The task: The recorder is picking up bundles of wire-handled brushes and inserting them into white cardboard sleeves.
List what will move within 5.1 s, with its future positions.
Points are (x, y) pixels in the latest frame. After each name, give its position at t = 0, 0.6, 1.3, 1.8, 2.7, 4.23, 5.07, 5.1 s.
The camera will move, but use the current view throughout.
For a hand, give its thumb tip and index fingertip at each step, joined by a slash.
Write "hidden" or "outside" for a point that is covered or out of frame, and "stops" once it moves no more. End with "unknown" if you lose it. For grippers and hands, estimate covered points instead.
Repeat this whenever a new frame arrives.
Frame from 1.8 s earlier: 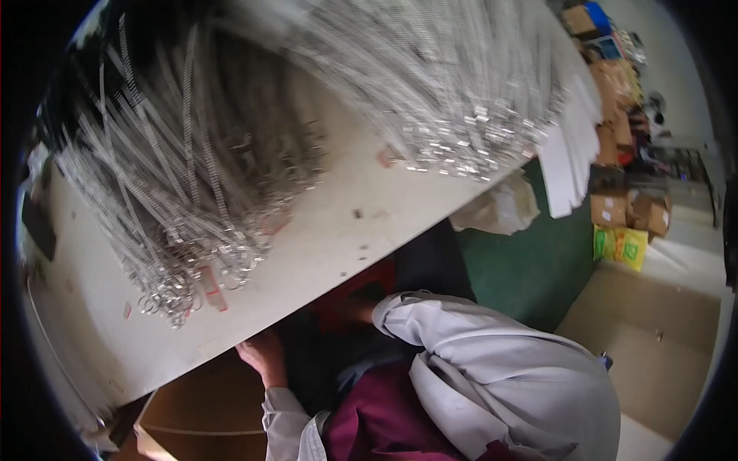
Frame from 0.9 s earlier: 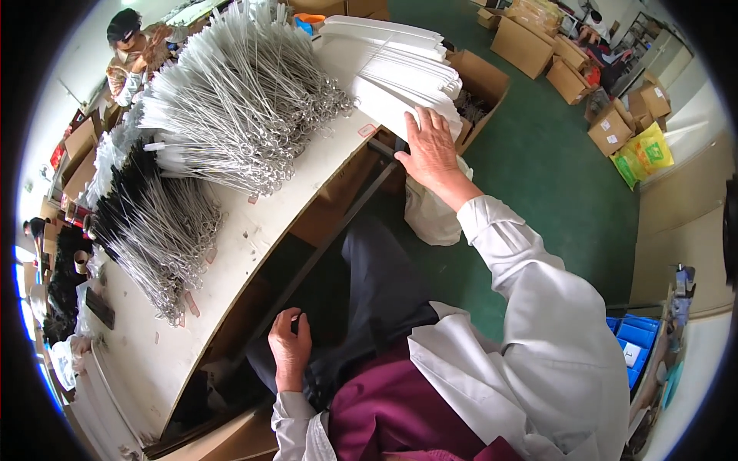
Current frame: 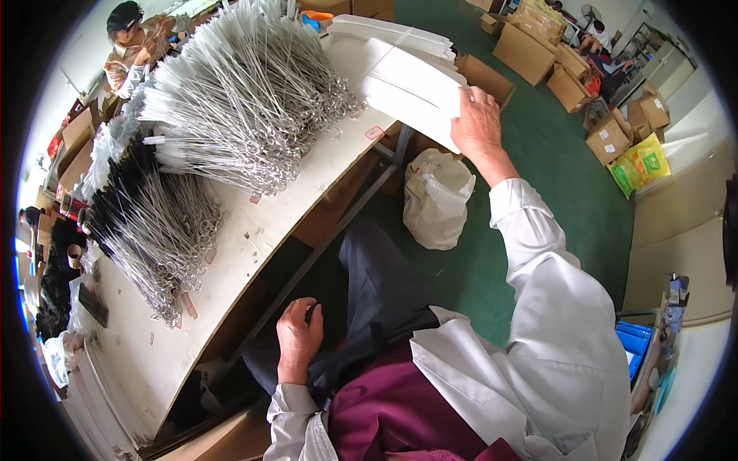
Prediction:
white cardboard sleeve: (415, 78) (382, 31) (346, 80) (256, 307) (236, 334) (232, 304) (232, 292) (233, 290)
left hand: (316, 308)/(313, 303) (318, 306)/(315, 301) (309, 302)/(302, 289) (289, 308)/(264, 266) (275, 315)/(251, 285) (250, 309)/(223, 283) (246, 305)/(216, 289) (245, 307)/(215, 290)
right hand: (460, 115)/(461, 91) (405, 72)/(419, 67) (390, 129)/(392, 83) (315, 289)/(281, 270) (287, 285)/(290, 268) (269, 277)/(243, 257) (269, 286)/(240, 260) (268, 288)/(239, 261)

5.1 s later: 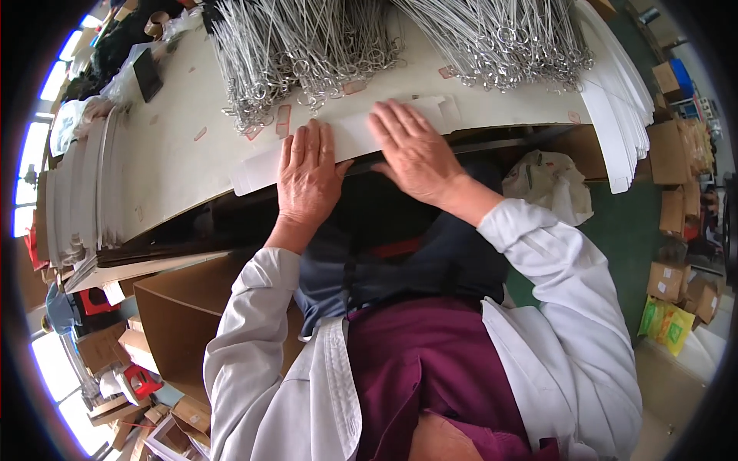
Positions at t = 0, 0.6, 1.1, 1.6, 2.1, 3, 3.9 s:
white cardboard sleeve: (346, 137) (356, 156) (373, 183) (377, 218) (380, 234) (384, 245) (369, 240)
left hand: (343, 161)/(327, 123) (292, 196)/(284, 159) (371, 215)/(349, 182) (391, 241)/(373, 193) (394, 240)/(377, 212) (395, 251)/(375, 231) (378, 243)/(364, 224)
right hand: (384, 161)/(381, 115) (428, 146)/(421, 114) (400, 194)/(406, 161) (379, 225)/(380, 228) (384, 232)/(386, 209) (389, 227)/(391, 233) (374, 244)/(371, 221)

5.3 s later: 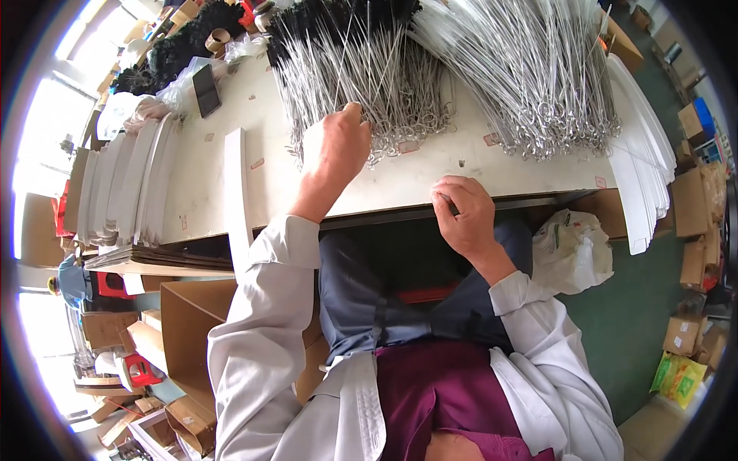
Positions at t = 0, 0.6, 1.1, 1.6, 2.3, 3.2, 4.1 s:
bundle of black-bristled wire brushes: hidden (366, 94) (377, 48) (286, 24) (268, 161) (372, 210) (418, 197)
left hand: (364, 129)/(357, 116) (383, 137)/(376, 134) (352, 73)/(349, 77) (211, 29)/(222, 27) (76, 74)/(100, 46) (307, 88)/(309, 103) (380, 169)/(378, 175)
right hand: (437, 194)/(440, 192) (435, 191)/(437, 191) (364, 134)/(364, 102) (322, 119)/(320, 83) (325, 118)/(327, 84) (355, 170)/(321, 194) (450, 206)/(455, 201)

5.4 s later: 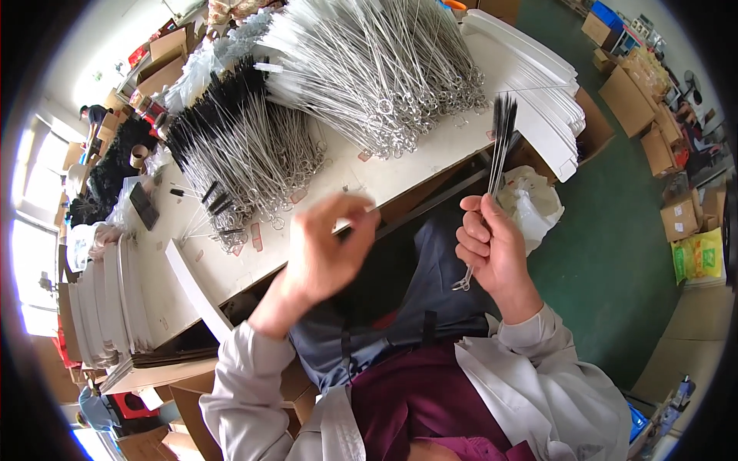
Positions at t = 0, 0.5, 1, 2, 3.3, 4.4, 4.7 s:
bundle of black-bristled wire brushes: (494, 190) (490, 151) (458, 95) (382, 36) (349, 32) (229, 228) (234, 245)
bundle of white-bristled wire brushes: hidden hidden (339, 76) (302, 52) (218, 204) (241, 288) (257, 280)
left hand: (371, 224)/(373, 210) (373, 124)/(375, 104) (363, 110)/(363, 103) (277, 103)/(274, 102) (127, 234)/(135, 247) (145, 240)/(155, 255) (148, 235)/(159, 244)
right hand: (490, 194)/(463, 204) (488, 176)/(464, 189) (455, 117)/(437, 137) (376, 50)/(366, 70) (348, 43)/(343, 61) (252, 250)/(259, 268) (261, 263)/(261, 290)

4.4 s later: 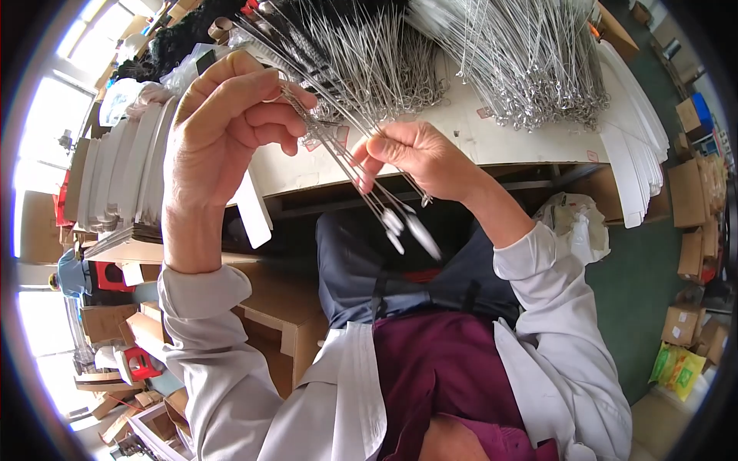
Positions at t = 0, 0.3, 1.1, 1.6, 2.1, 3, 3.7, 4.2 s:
white cardboard sleeve: (253, 207) (253, 207) (253, 207) (237, 169) (226, 191) (231, 193) (267, 210) (300, 214)
bundle of black-bristled wire brushes: (346, 109) (342, 130) (375, 181) (386, 191) (375, 207) (361, 237) (369, 229) hidden
bundle of white-bristled wire brushes: (355, 175) (362, 176) (378, 188) (391, 194) (379, 209) (370, 241) (392, 232) hidden
left hand: (255, 69)/(257, 92) (255, 69)/(263, 85) (307, 126)/(302, 134) (270, 192)/(241, 190) (242, 208)/(249, 200) (273, 192)/(285, 184) (294, 199)/(311, 197) (346, 216)/(372, 208)
right hand: (366, 143)/(356, 168) (366, 162)/(346, 191) (407, 213)/(393, 227) (419, 223)/(411, 233) (413, 234)/(409, 246) (405, 256)/(409, 277) (399, 247)/(407, 238) (371, 215)/(379, 225)

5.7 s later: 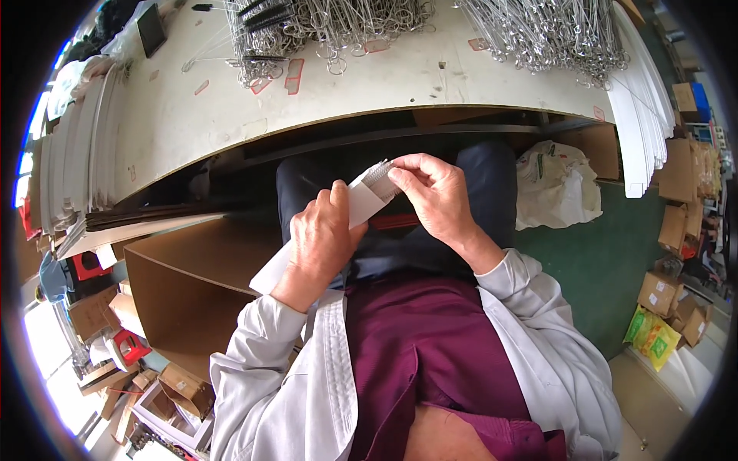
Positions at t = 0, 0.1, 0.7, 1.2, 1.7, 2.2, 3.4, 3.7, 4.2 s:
white cardboard sleeve: (334, 219) (346, 212) (347, 215) (360, 211) (365, 206) (369, 206) (371, 216) (372, 216) (366, 218)
left hand: (356, 218)/(340, 186) (360, 220)/(341, 187) (360, 222)/(342, 195) (361, 223)/(345, 202) (378, 226)/(354, 178) (383, 226)/(363, 175) (381, 225)/(362, 193) stops
right hand: (391, 172)/(389, 166) (396, 168)/(392, 164) (394, 171)/(392, 160) (385, 181)/(384, 176) (389, 193)/(377, 194) (393, 192)/(384, 181) (376, 203)/(381, 204) (380, 199)/(383, 204) (376, 207)/(378, 204)

